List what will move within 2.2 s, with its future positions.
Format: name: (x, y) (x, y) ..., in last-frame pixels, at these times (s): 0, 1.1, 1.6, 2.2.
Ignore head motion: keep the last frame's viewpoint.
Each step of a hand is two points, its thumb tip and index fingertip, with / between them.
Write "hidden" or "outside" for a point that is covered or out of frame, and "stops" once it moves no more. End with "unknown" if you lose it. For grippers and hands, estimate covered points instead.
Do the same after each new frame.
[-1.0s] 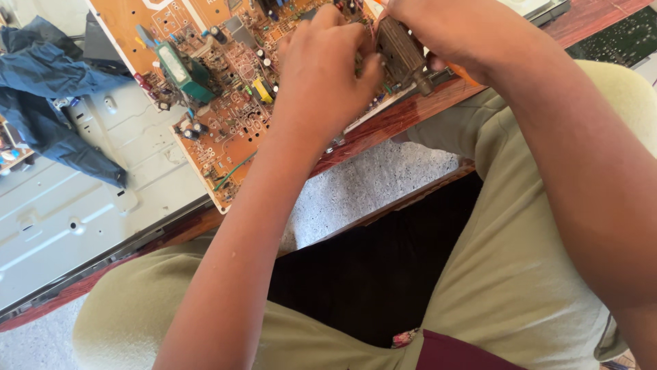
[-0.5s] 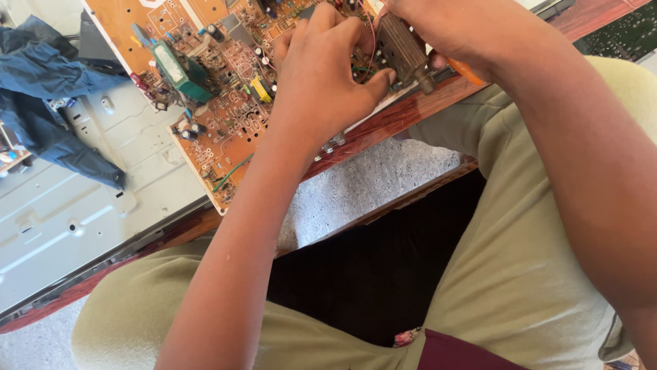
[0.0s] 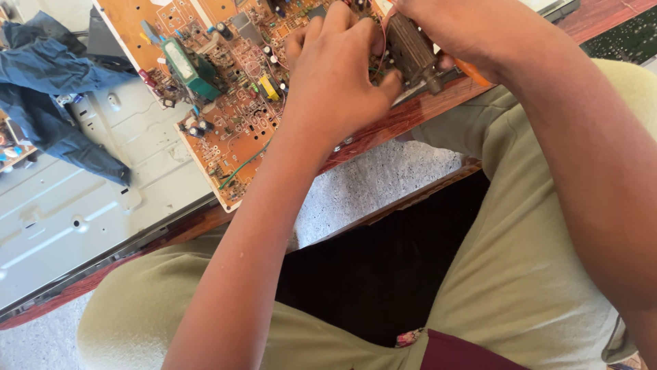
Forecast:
orange toothbrush: (462, 65) hidden hidden (309, 221)
left hand: (396, 82)/(371, 54) (165, 98)/(160, 79) (139, 147)/(132, 144) (161, 149)/(149, 160)

